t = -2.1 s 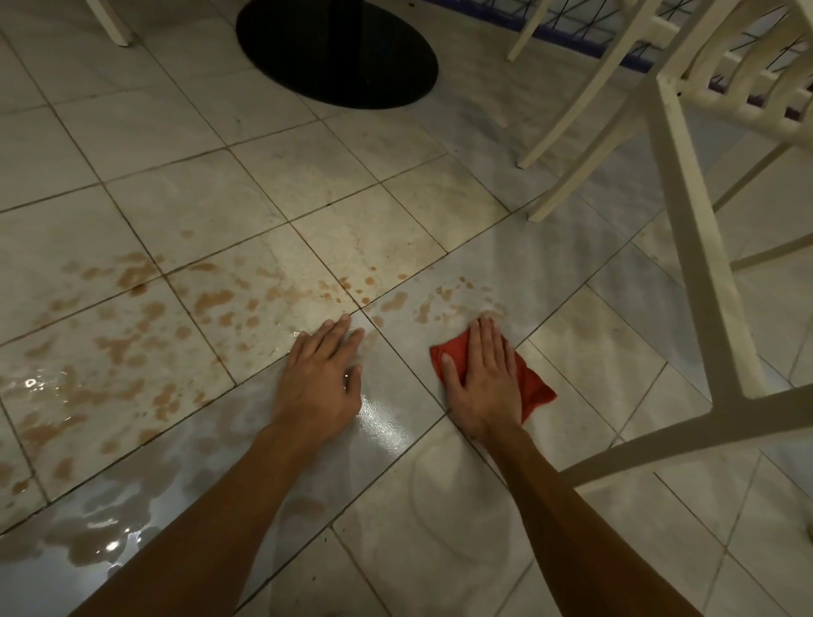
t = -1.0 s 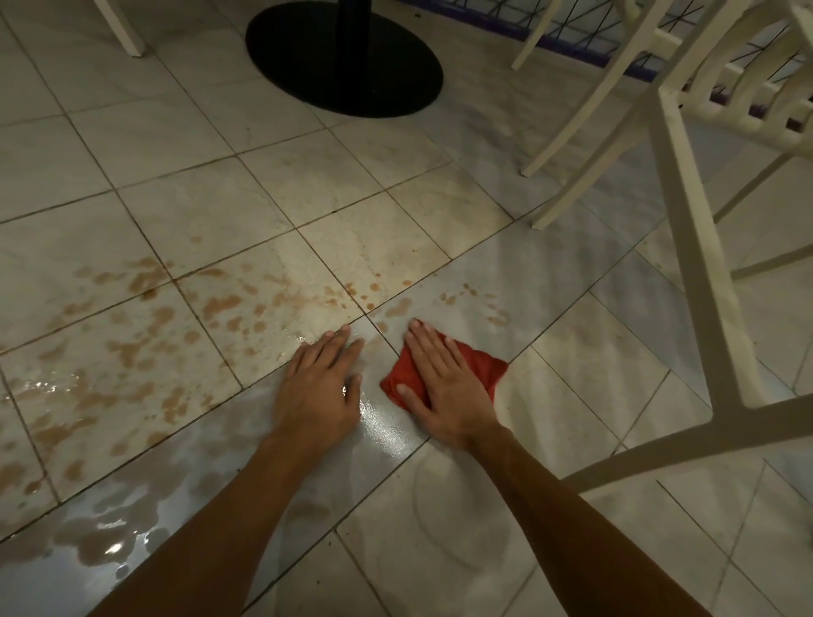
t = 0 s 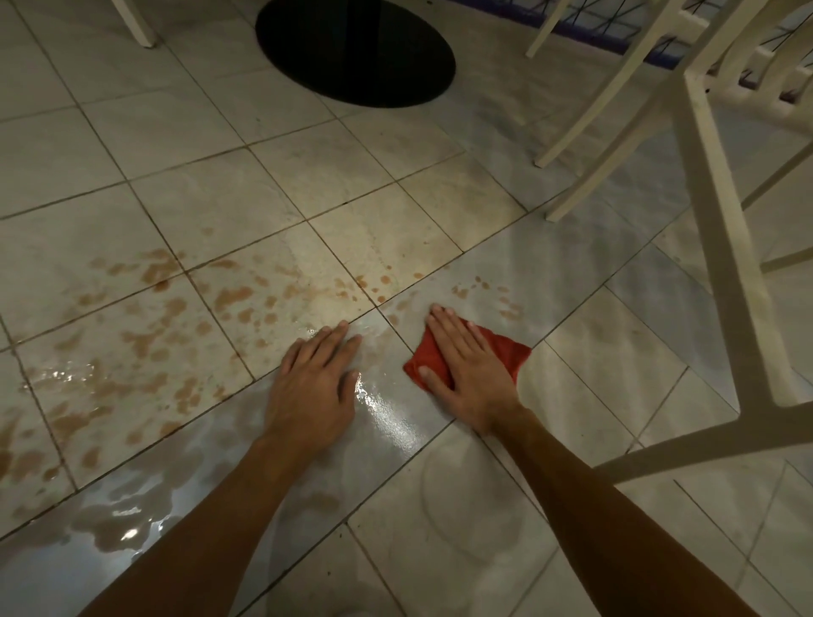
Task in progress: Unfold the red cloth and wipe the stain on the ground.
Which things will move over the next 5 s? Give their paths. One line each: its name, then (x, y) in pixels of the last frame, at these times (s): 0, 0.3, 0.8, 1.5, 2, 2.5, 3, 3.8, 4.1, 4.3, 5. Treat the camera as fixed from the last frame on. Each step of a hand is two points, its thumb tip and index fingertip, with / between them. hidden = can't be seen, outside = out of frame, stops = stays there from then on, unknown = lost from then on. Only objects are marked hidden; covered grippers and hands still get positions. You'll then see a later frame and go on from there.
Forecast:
red cloth: (466, 363) (439, 356) (442, 366) (497, 357) (502, 347) (499, 348) (495, 351) (499, 325) (507, 343) (488, 328) (489, 344)
left hand: (351, 367)/(353, 334) (350, 368)/(353, 336) (348, 370)/(351, 338) (371, 347)/(374, 307) (377, 345)/(380, 306) (376, 347)/(379, 310) (376, 345)/(379, 307) (377, 343)/(379, 307) (375, 343)/(377, 307) (375, 344)/(376, 310) (360, 343)/(361, 309)
right hand: (419, 366)/(434, 312) (396, 369)/(404, 311) (400, 386)/(405, 328) (453, 330)/(488, 302) (458, 322)/(494, 293) (456, 329)/(488, 296) (452, 342)/(481, 303) (455, 304)/(487, 274) (462, 322)/(497, 291) (442, 310)/(473, 276) (442, 336)/(468, 294)

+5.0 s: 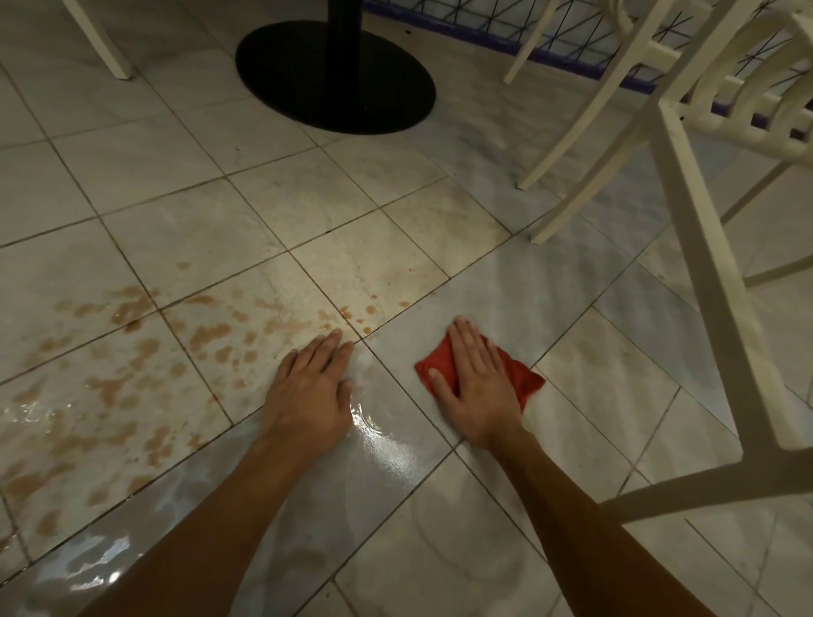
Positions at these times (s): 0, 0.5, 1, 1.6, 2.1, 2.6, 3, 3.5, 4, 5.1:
red cloth: (479, 374) (472, 353) (462, 344) (433, 310) (421, 324) (399, 347) (408, 339) (383, 350) (384, 351) (369, 314)
left hand: (345, 379)/(346, 341) (340, 374)/(342, 340) (318, 362)/(316, 329) (321, 364)/(317, 329) (318, 366)/(315, 332) (308, 375)/(304, 343) (295, 378)/(292, 343) (290, 380)/(288, 344) (287, 382)/(279, 346) (284, 387)/(267, 349)
right hand: (431, 367)/(455, 322) (425, 347)/(446, 302) (416, 336)/(438, 294) (388, 294)/(416, 262) (378, 317)/(396, 276) (355, 350)/(364, 302) (363, 331)/(381, 292) (340, 355)/(346, 307) (343, 362)/(342, 311) (320, 300)/(346, 265)

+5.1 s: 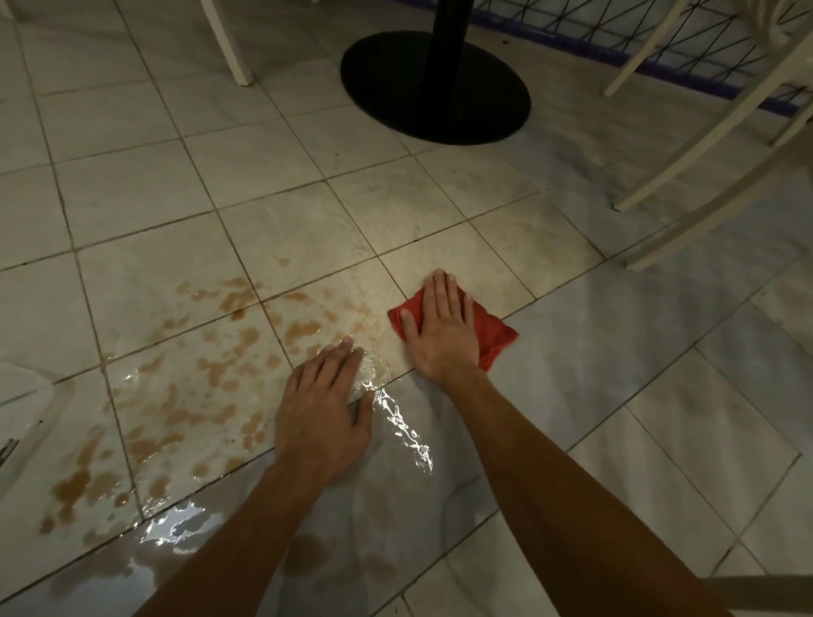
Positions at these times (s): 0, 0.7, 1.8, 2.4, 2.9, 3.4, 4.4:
red cloth: (451, 327) (460, 346) (476, 372) (519, 409) (513, 415) (489, 417) (456, 415)
left hand: (368, 390)/(353, 350) (362, 393)/(347, 352) (370, 401)/(353, 356) (368, 410)/(352, 367) (369, 413)/(353, 367) (369, 414)/(353, 368) (349, 407)/(343, 366)
right hand: (405, 308)/(432, 275) (411, 342)/(426, 296) (427, 366)/(447, 319) (468, 402)/(487, 352) (461, 401)/(487, 354) (437, 408)/(457, 359) (402, 416)/(420, 359)

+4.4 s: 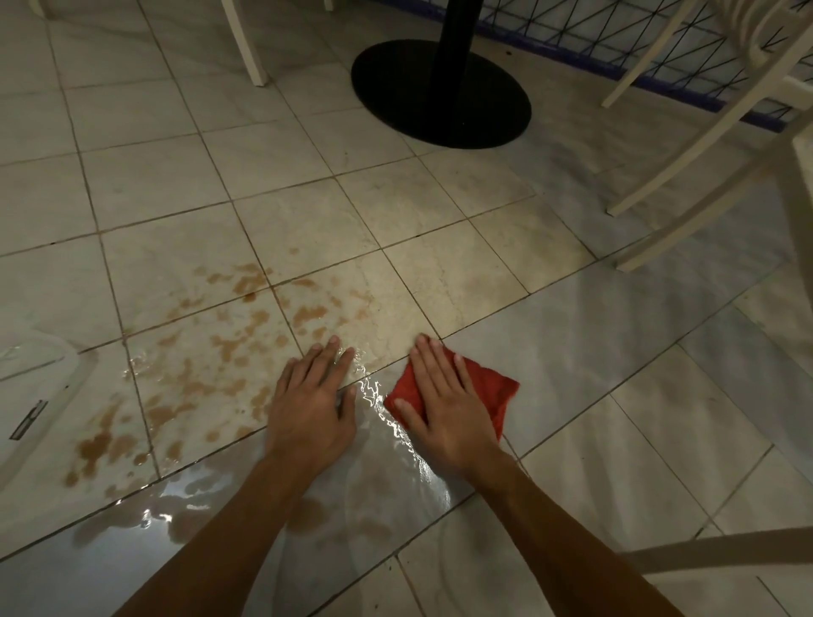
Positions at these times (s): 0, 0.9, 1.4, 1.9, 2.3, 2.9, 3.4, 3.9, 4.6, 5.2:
red cloth: (451, 396) (432, 385) (428, 392) (437, 389) (433, 400) (480, 391) (481, 394) (479, 413) (474, 456) (465, 408)
left hand: (352, 385)/(347, 348) (346, 388)/(343, 350) (339, 393)/(339, 355) (332, 399)/(334, 361) (332, 399)/(332, 360) (333, 406)/(332, 364) (336, 411)/(333, 367) (337, 410)/(333, 367) (329, 416)/(331, 375) (317, 412)/(319, 375)
right hand: (401, 395)/(420, 344) (383, 391)/(396, 338) (382, 401)/(389, 348) (389, 400)/(397, 345) (386, 412)/(392, 357) (431, 380)/(455, 336) (432, 379)/(456, 336) (429, 404)/(450, 357) (427, 471)/(428, 410) (413, 399)/(437, 351)

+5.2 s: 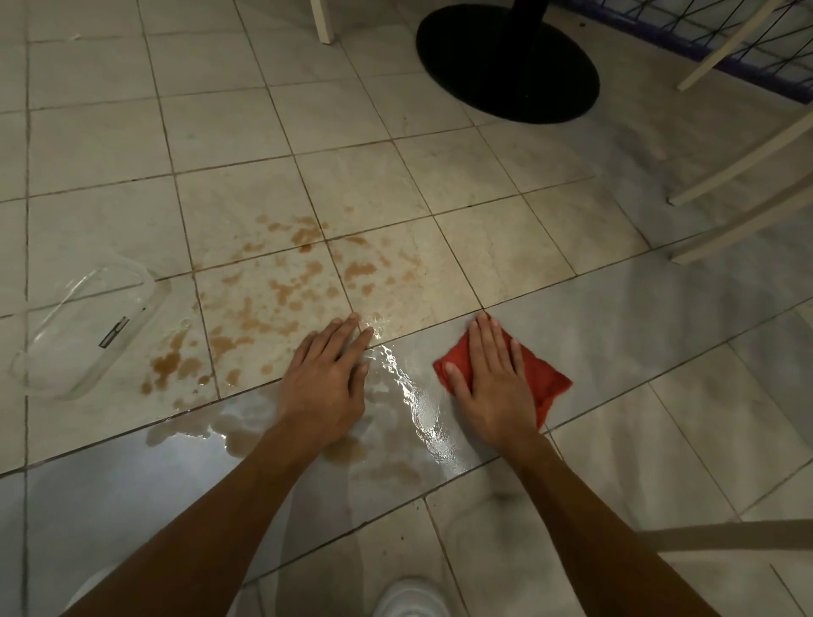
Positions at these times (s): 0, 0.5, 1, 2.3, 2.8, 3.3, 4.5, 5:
red cloth: (502, 375) (484, 373) (454, 360) (476, 366) (483, 375) (481, 381) (495, 443) (497, 451)
left hand: (362, 361)/(366, 328) (354, 370)/(358, 330) (353, 369)/(356, 331) (346, 369)/(354, 334) (347, 372)/(355, 333) (351, 371)/(355, 333) (353, 375)/(354, 336) (354, 383)/(353, 344)
right hand: (452, 361)/(479, 319) (434, 353)/(464, 314) (403, 350)/(428, 308) (428, 349)/(456, 309) (435, 358)/(461, 318) (433, 366)/(455, 323) (446, 457)/(446, 397) (446, 453)/(456, 394)

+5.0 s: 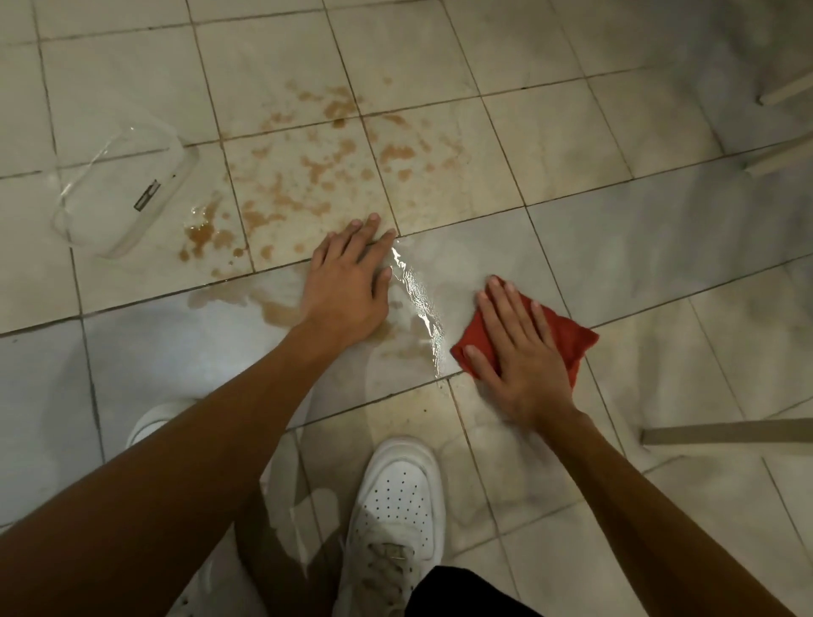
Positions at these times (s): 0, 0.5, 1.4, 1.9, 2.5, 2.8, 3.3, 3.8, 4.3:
red cloth: (523, 345) (504, 339) (495, 316) (506, 299) (477, 304) (506, 278) (489, 273) (483, 275) (465, 283)
left hand: (387, 268)/(387, 230) (373, 267)/(378, 231) (357, 267)/(359, 232) stops
right hand: (473, 343)/(488, 289) (449, 334)/(470, 281) (440, 309)/(467, 259) (454, 286)/(481, 240) (424, 306)/(441, 253) (456, 261)/(486, 218) (438, 256)/(468, 212) (430, 258)/(462, 214) (412, 276)/(438, 226)

